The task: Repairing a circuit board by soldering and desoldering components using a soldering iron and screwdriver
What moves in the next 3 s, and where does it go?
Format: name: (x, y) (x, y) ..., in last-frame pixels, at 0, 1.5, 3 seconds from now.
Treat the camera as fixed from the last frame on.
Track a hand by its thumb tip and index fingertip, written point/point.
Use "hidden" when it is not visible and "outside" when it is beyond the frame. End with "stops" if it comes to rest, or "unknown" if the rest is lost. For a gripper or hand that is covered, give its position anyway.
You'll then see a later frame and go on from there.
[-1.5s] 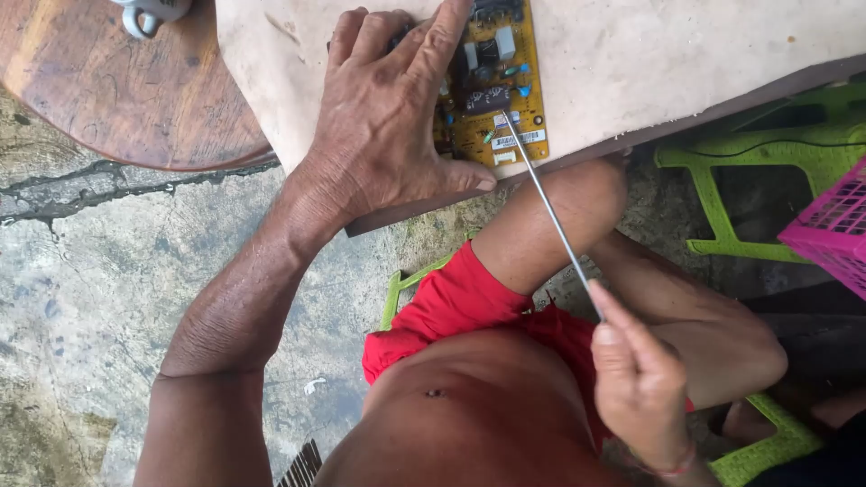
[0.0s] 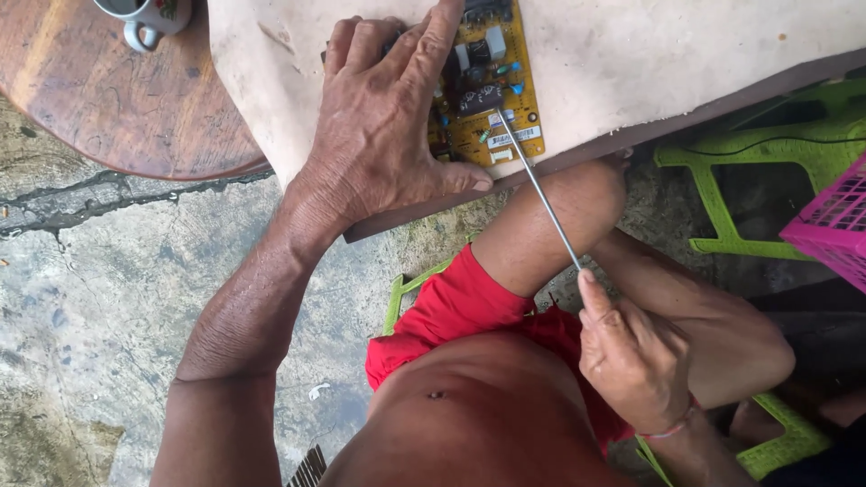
large green and yellow circuit board: (474, 74) (437, 142) (453, 82)
long green-handled screwdriver: (558, 227) (693, 47) (659, 34)
black cylindrical capacitor: (480, 100) (458, 94) hidden
left hand: (501, 200)/outside (463, 117)/(471, 104) (392, 61)/(406, 12)
right hand: (588, 303)/(586, 275) (676, 80)/(667, 53) (562, 118)/(543, 70)

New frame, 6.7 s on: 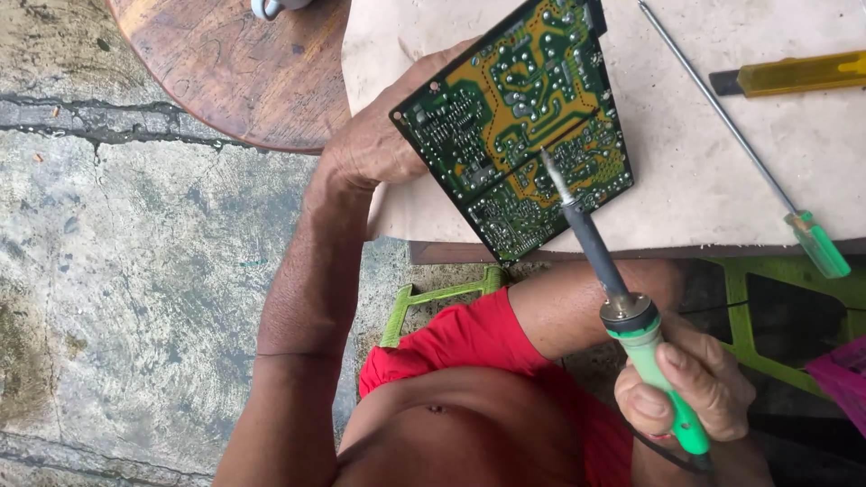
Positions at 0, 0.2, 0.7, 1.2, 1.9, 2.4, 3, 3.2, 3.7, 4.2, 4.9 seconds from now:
green-handled soldering iron: (624, 303) (619, 294) (590, 287) (587, 286) (577, 283) (576, 284) stops
left hand: (477, 147)/(502, 51) (475, 147)/(475, 54) (472, 149)/(485, 51) (493, 133)/(504, 37) (500, 125)/(527, 44) (492, 133)/(505, 37) (485, 137)/(490, 36) (487, 135)/(498, 38) (479, 150)/(490, 43) (475, 154)/(498, 49) (480, 148)/(498, 47)
right hand: (671, 394)/(670, 354) (652, 366)/(665, 338) (619, 356)/(626, 324) (609, 355)/(621, 320) (590, 347)/(605, 317) (583, 343)/(595, 318) (576, 341)/(589, 320) (574, 342)/(587, 320) (579, 346)/(596, 324) stops

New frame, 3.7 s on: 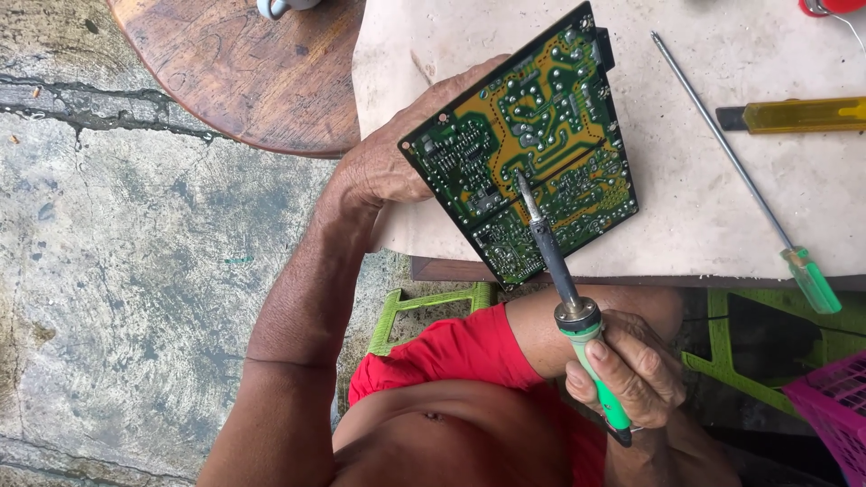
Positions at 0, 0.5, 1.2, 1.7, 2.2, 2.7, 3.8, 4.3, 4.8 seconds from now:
left hand: (488, 169)/(504, 61) (485, 174)/(512, 68) (490, 168)/(512, 66) (493, 168)/(515, 65) (495, 163)/(520, 65) (488, 168)/(504, 67) (478, 171)/(498, 73) (487, 167)/(511, 80) (486, 166)/(532, 89)
right hand: (577, 368)/(596, 348) (577, 371)/(597, 349) (575, 374)/(595, 352) (576, 372)/(590, 353) (571, 368)/(584, 350) (576, 366)/(587, 350) (605, 363)/(620, 336) (587, 366)/(603, 341) (587, 366)/(608, 343)

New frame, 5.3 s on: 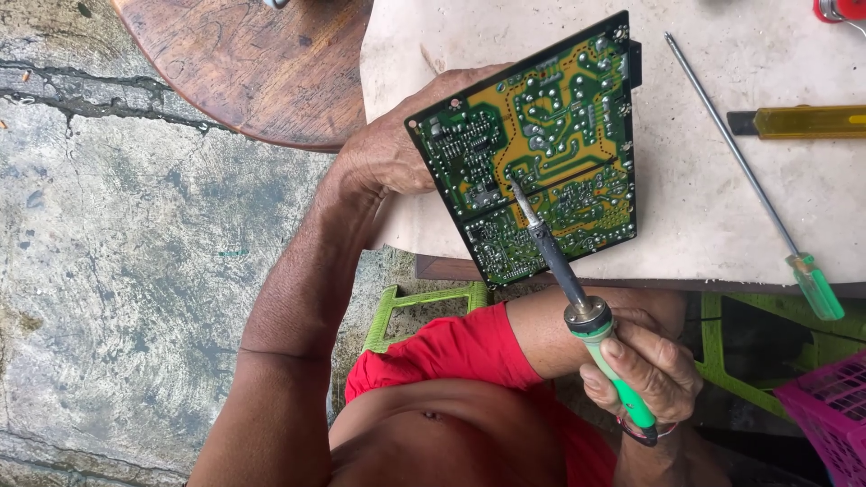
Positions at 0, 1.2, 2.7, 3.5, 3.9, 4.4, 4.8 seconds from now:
green-handled soldering iron: (585, 311) (585, 311) (587, 310) (604, 302) stops
left hand: (489, 166)/(510, 73) (502, 160)/(532, 138) (503, 149)/(524, 130) (504, 150)/(522, 139) (499, 156)/(512, 145) (498, 159)/(502, 153) (494, 147)/(516, 126)
right hand: (591, 368)/(612, 346) (589, 367)/(612, 349) (584, 372)/(606, 348) (613, 365)/(632, 334) (610, 359)/(630, 336) (615, 361)/(634, 333) (617, 367)/(638, 337)

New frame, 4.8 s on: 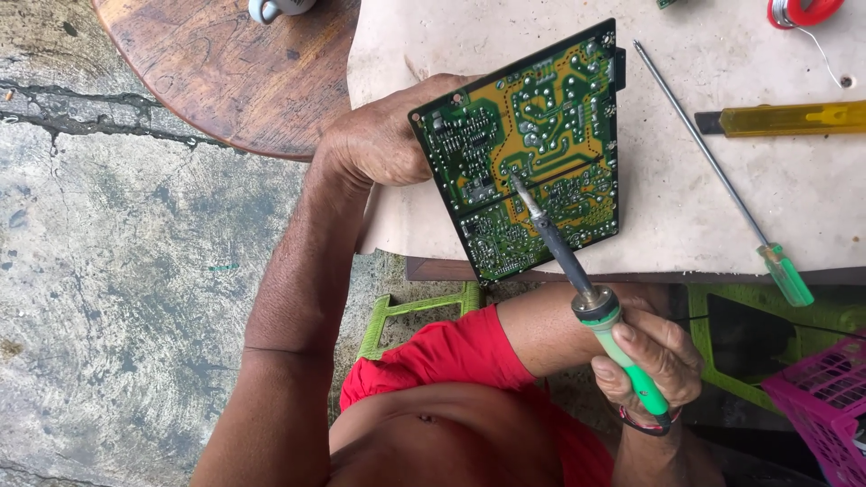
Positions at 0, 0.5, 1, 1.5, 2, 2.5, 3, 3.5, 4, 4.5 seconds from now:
green-handled soldering iron: (593, 300) (587, 305) (578, 303) (577, 301) (565, 297) stops
left hand: (477, 152)/(498, 131) (482, 150)/(515, 129) (473, 146)/(510, 132) (472, 150)/(511, 132) (473, 133)/(503, 146) (477, 138)/(503, 143) (469, 142)/(487, 137) (461, 145)/(484, 118) (471, 145)/(494, 130) (468, 142)/(502, 136)
right hand: (604, 361)/(623, 331) (602, 362)/(616, 340) (586, 359)/(605, 335) (581, 359)/(601, 335) (562, 349)/(579, 333) stops

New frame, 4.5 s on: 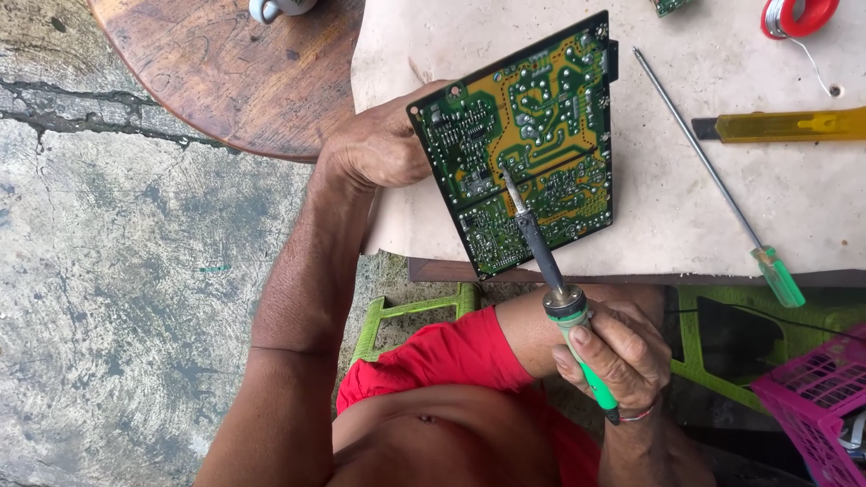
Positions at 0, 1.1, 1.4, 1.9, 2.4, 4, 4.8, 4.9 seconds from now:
green-handled soldering iron: (563, 298) (565, 298) (572, 298) (577, 306) (595, 301) (687, 328) (803, 418) (801, 419)
left hand: (471, 143)/(504, 137) (476, 143)/(490, 146) (470, 148)/(486, 136) (486, 141)/(517, 129) (488, 139)/(526, 127) unknown
right hand: (560, 350)/(577, 333) (562, 352)/(582, 337) (572, 352)/(590, 328) (584, 363)/(604, 333) (598, 350)/(603, 333) (665, 380)/(651, 356) outside/(783, 469) outside/(782, 469)

